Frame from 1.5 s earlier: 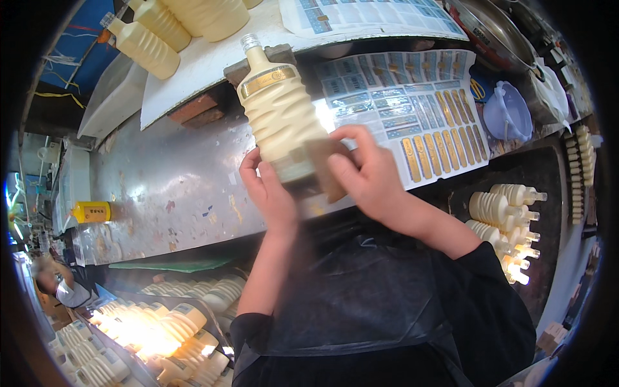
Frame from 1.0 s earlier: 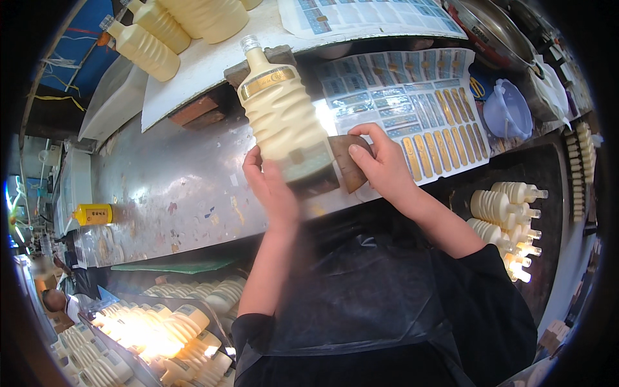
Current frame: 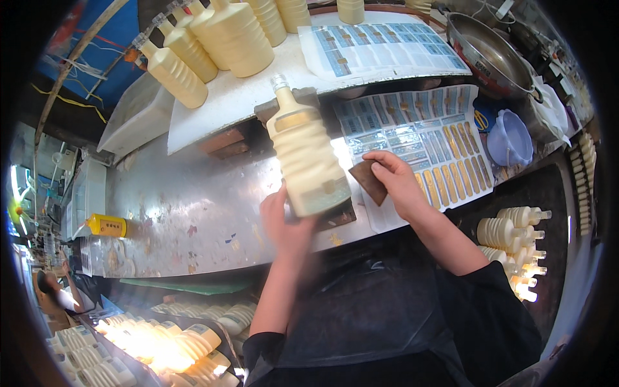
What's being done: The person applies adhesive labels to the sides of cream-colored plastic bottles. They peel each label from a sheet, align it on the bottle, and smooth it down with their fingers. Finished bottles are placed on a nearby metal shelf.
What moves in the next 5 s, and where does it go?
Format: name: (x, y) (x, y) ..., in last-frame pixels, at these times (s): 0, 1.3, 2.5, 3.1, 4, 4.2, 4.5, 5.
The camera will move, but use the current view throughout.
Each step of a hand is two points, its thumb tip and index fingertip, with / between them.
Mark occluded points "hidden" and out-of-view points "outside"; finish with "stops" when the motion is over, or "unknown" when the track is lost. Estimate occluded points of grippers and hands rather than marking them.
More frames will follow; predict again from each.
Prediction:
flat brown scraper card: (368, 180) hidden hidden (360, 168) (339, 162) (340, 163) (347, 159) (353, 151)
narrow blue patterned strip label: hidden (410, 218) hidden (305, 132) stops
left hand: (318, 208)/(286, 183) (361, 216)/(365, 209) (392, 201)/(393, 199) (289, 134)/(285, 126) (275, 130)/(274, 125) stops
right hand: (372, 165)/(362, 158) (409, 194)/(409, 178) (397, 244)/(395, 230) (321, 127)/(323, 130) (316, 121)/(318, 121) (315, 121)/(318, 121) (320, 119)/(324, 122) (329, 110)/(329, 111)

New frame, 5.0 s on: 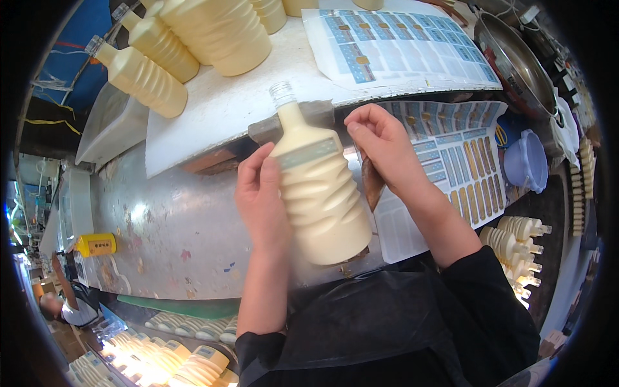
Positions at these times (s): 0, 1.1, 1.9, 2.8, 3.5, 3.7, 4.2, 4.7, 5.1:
flat brown scraper card: (371, 183) (378, 193) (371, 223) (361, 199) (382, 218) (389, 204) (386, 205) (379, 191) (373, 190)
left hand: (271, 159)/(270, 149) (288, 179)/(259, 149) (302, 189)/(283, 153) (266, 162)/(273, 150) (302, 204)/(277, 176) (320, 201)/(280, 176) (330, 200)/(284, 173) (271, 161)/(274, 148) (272, 158)/(273, 147)
right hand: (343, 129)/(343, 128) (346, 142)/(332, 135) (352, 161)/(338, 140) (315, 146)/(330, 136) (355, 156)/(337, 140) (359, 154)/(339, 145) (358, 152)/(343, 143) (338, 136)/(333, 132) (332, 135)/(329, 129)

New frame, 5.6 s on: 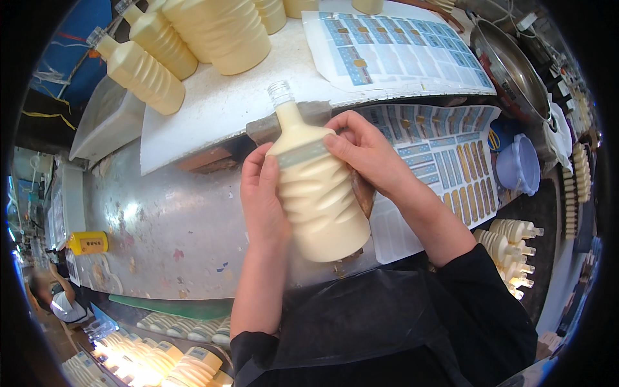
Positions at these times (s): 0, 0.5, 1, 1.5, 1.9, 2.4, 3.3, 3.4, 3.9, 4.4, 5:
flat brown scraper card: (365, 195) (313, 114) (326, 110) (286, 107) (283, 113) (322, 112) (265, 112) (270, 113) (297, 115) (291, 117) (330, 108)
left hand: (270, 156)/(272, 147) (239, 153)/(273, 139) (273, 160)/(274, 148) (264, 160)/(277, 144) (262, 156)/(281, 141) (288, 157)/(278, 145) (263, 158)/(276, 144) (264, 160)/(274, 145) (283, 155)/(278, 146) (273, 150)/(276, 146) (266, 155)/(273, 146)
right hand: (324, 139)/(325, 134) (317, 101)/(319, 84) (332, 103)/(332, 80) (297, 112)/(292, 82) (294, 116)/(287, 86) (333, 107)/(325, 82) (281, 132)/(272, 103) (258, 133)/(259, 116) (310, 110)/(302, 91) (306, 113)/(294, 93) (341, 107)/(337, 85)

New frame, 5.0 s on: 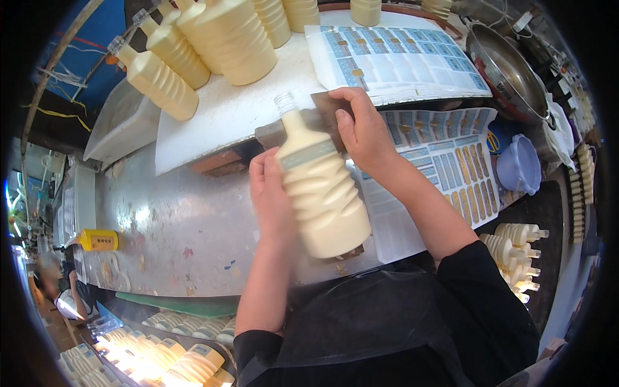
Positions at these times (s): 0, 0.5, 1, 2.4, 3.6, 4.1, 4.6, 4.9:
flat brown scraper card: (330, 115) (347, 121) (365, 128) (468, 133) (385, 259) (371, 246) (377, 256) (377, 257)
blue rectangular barcode label: hidden hidden hidden (454, 91) (330, 228) stops
left hand: (272, 159)/(279, 151) (315, 196)/(277, 159) (333, 195)/(276, 158) (319, 230)/(272, 197) (301, 226)/(284, 201) (326, 229)/(290, 201) stops
right hand: (339, 115)/(335, 95) (289, 201)/(283, 191) (370, 116)/(366, 113) (463, 103)/(461, 97) (362, 226)/(362, 196) (341, 208)/(354, 172) (343, 227)/(355, 187) (344, 228)/(353, 193)

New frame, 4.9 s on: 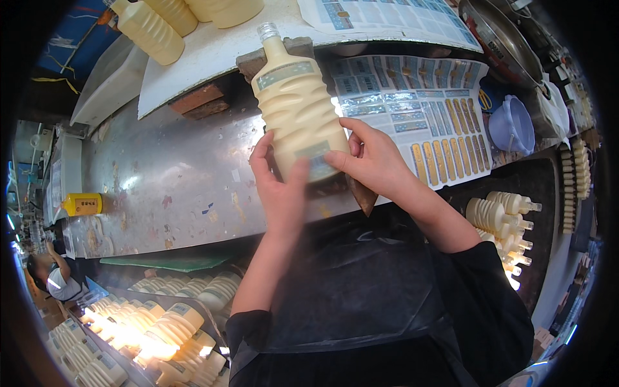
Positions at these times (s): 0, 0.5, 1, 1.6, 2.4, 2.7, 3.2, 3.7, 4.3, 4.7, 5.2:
flat brown scraper card: (364, 194) (364, 195) (364, 195) (367, 194) (367, 148) (328, 133) (316, 159) (320, 161) (324, 163) (333, 165) (322, 160)
left hand: (303, 159)/(270, 133) (303, 159)/(270, 133) (302, 163)/(270, 132) (304, 163)/(271, 132) (318, 169)/(272, 134) (315, 168)/(268, 132) (291, 156)/(268, 135) (267, 154)/(275, 132) (276, 162)/(271, 137) (299, 153)/(264, 130) (295, 147)/(264, 128)
right hand: (328, 158)/(338, 127) (326, 159)/(339, 121) (327, 157)/(339, 122) (327, 157)/(339, 122) (362, 109)/(346, 107) (335, 131)/(327, 112) (346, 182)/(333, 175) (325, 219)/(312, 212) (328, 164)/(328, 143) (342, 156)/(348, 135) (350, 171)/(340, 166)

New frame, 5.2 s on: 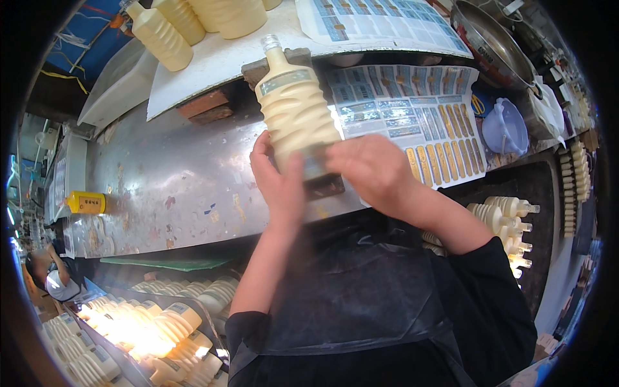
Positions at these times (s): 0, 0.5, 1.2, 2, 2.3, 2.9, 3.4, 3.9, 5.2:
cream ribbed plastic bottle: (299, 120) (300, 120) (298, 118) (297, 125) (302, 124) (289, 132) (292, 155) (243, 233) hidden
flat brown scraper card: (318, 159) (334, 141) (355, 118) (279, 92) (295, 92) (324, 93) hidden hidden (228, 68)
narrow blue patterned strip label: (286, 81) (287, 81) (286, 83) (292, 90) (295, 87) (278, 109) (302, 137) (240, 239) hidden
blue rectangular barcode label: (313, 163) (312, 155) (314, 162) (319, 173) (321, 175) (326, 179) hidden hidden outside
left hand: (294, 150)/(265, 133) (275, 152)/(274, 136) (270, 138)/(250, 124) (250, 97)/(262, 89) (235, 98)/(264, 86) (242, 74)/(253, 70) (262, 127)/(245, 112) (297, 277)/(284, 279) unknown
right hand: (345, 169)/(334, 164) (310, 197)/(297, 186) (360, 106)/(364, 91) (299, 113)/(287, 99) (262, 129)/(256, 125) (329, 87)/(327, 72) (321, 184)/(314, 170) unknown

